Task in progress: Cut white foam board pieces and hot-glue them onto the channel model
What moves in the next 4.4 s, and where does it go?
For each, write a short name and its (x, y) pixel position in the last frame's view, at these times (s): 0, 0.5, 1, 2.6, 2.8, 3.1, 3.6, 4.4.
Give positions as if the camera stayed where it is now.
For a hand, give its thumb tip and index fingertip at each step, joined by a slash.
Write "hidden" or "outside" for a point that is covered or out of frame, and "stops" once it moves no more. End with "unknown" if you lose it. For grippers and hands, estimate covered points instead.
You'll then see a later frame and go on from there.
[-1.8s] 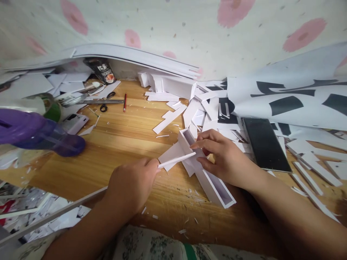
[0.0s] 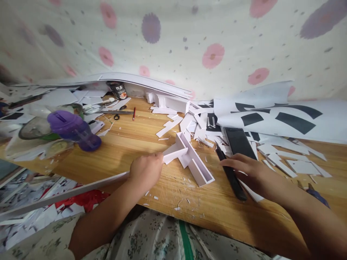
long white foam board strip: (108, 181) (105, 182) (103, 182) (99, 182) (97, 182) (136, 183) (153, 194) (181, 210)
black utility knife: (231, 176) (256, 156) (200, 152) (237, 133) (228, 154) (222, 167) stops
left hand: (159, 162)/(157, 163) (158, 162)/(157, 162) (158, 161)/(157, 163) (156, 162)/(157, 162) (160, 160)/(156, 162) (165, 165)/(154, 163) (178, 180)/(166, 172) (205, 209)/(177, 198)
right hand: (235, 169)/(219, 165) (217, 153)/(222, 149) (186, 158)/(188, 154) (216, 138)/(219, 130) unknown

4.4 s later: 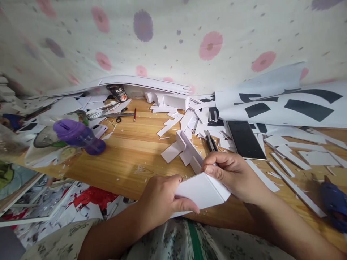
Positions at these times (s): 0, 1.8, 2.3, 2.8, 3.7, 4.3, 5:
long white foam board strip: (179, 209) (132, 168) (134, 65) (174, 97) (131, 115) stops
small white foam board rectangle: hidden (259, 177) (271, 143) (257, 144) (202, 146) (183, 147) (178, 135)
right hand: (203, 168)/(208, 177) (246, 150)/(241, 158) (274, 124)/(270, 132) (255, 126)/(253, 134) (198, 128)/(196, 123) (192, 139)/(186, 132) (207, 151)/(210, 136)

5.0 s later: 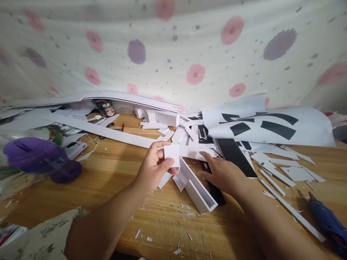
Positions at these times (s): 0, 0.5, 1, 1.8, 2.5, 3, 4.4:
black utility knife: (213, 186) (235, 177) (240, 174) (202, 177) (203, 178) (204, 182) (208, 176)
small white foam board rectangle: (172, 155) (172, 155) (170, 153) (180, 163) (184, 170) (187, 175) (189, 182)
left hand: (175, 158)/(167, 146) (175, 157)/(167, 145) (173, 153)/(163, 146) (181, 163)/(177, 153) (182, 169)/(182, 160) (184, 174)/(184, 164) (186, 181)/(187, 169)
right hand: (201, 170)/(202, 154) (227, 173)/(215, 154) (232, 171)/(217, 154) (198, 174)/(199, 177) (196, 173)/(198, 177) (197, 173)/(200, 179) (202, 166)/(202, 172)

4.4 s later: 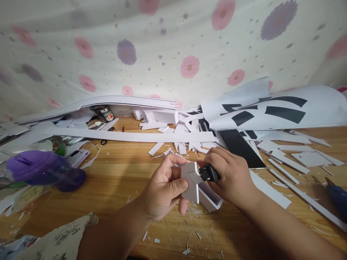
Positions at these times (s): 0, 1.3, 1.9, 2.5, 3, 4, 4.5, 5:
black utility knife: (208, 173) (218, 160) (217, 166) (220, 168) (220, 166) (216, 168) (210, 167) (221, 156)
small white foam board rectangle: (190, 181) (176, 161) (191, 166) (186, 170) (192, 173) (188, 175) (187, 174) (166, 160)
left hand: (186, 180)/(186, 167) (179, 160)/(165, 155) (187, 173)/(186, 154) (183, 166)/(177, 168) (187, 181)/(182, 179) (201, 190)/(194, 159) (189, 176)/(183, 164) (160, 160)/(159, 159)
right hand: (203, 162)/(204, 169) (203, 158)/(208, 166) (197, 166)/(201, 172) (199, 165)/(199, 169) (199, 164)/(200, 163) (194, 170)/(196, 171) (191, 173)/(189, 168) (202, 155)/(203, 156)

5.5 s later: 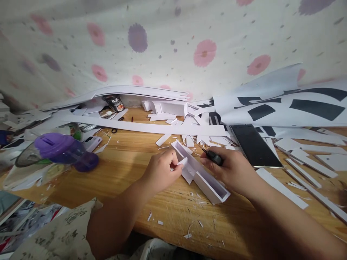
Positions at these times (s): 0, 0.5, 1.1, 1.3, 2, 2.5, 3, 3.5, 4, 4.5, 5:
black utility knife: (214, 157) (209, 161) (208, 161) (209, 161) (209, 161) (208, 160) (208, 161) (208, 161) (210, 158) (222, 177) (242, 204)
right hand: (201, 158)/(204, 163) (199, 164)/(203, 168) (201, 165)/(207, 168) (201, 165)/(207, 169) (201, 164)/(204, 168) (200, 164)/(204, 168) (200, 165)/(206, 168) (201, 165)/(206, 168) (202, 159)/(201, 156) (225, 180)/(198, 150) (214, 178)/(187, 156)

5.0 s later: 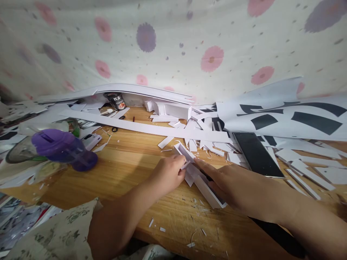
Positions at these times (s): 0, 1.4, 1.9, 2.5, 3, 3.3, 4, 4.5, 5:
black utility knife: (249, 215) (256, 223) hidden hidden hidden hidden (220, 168) (220, 168) hidden
small white foam board rectangle: (185, 165) (185, 165) (180, 161) (178, 157) (180, 160) (178, 160) (182, 163) (205, 174) (204, 176)
left hand: (180, 168)/(180, 172) (184, 166)/(179, 173) (180, 160)/(179, 172) (178, 159)/(178, 173) (178, 158)/(176, 171) (173, 155)/(172, 166) (182, 155)/(179, 159) (206, 155)/(201, 165) (206, 150)/(198, 163)
right hand: (220, 187)/(192, 162) (218, 181)/(194, 163) (223, 188)/(192, 151) (222, 189)/(191, 154) (227, 192)/(195, 155) (230, 195)/(195, 156) (211, 155)/(207, 142) (205, 175)/(208, 185) (205, 176)/(212, 191)

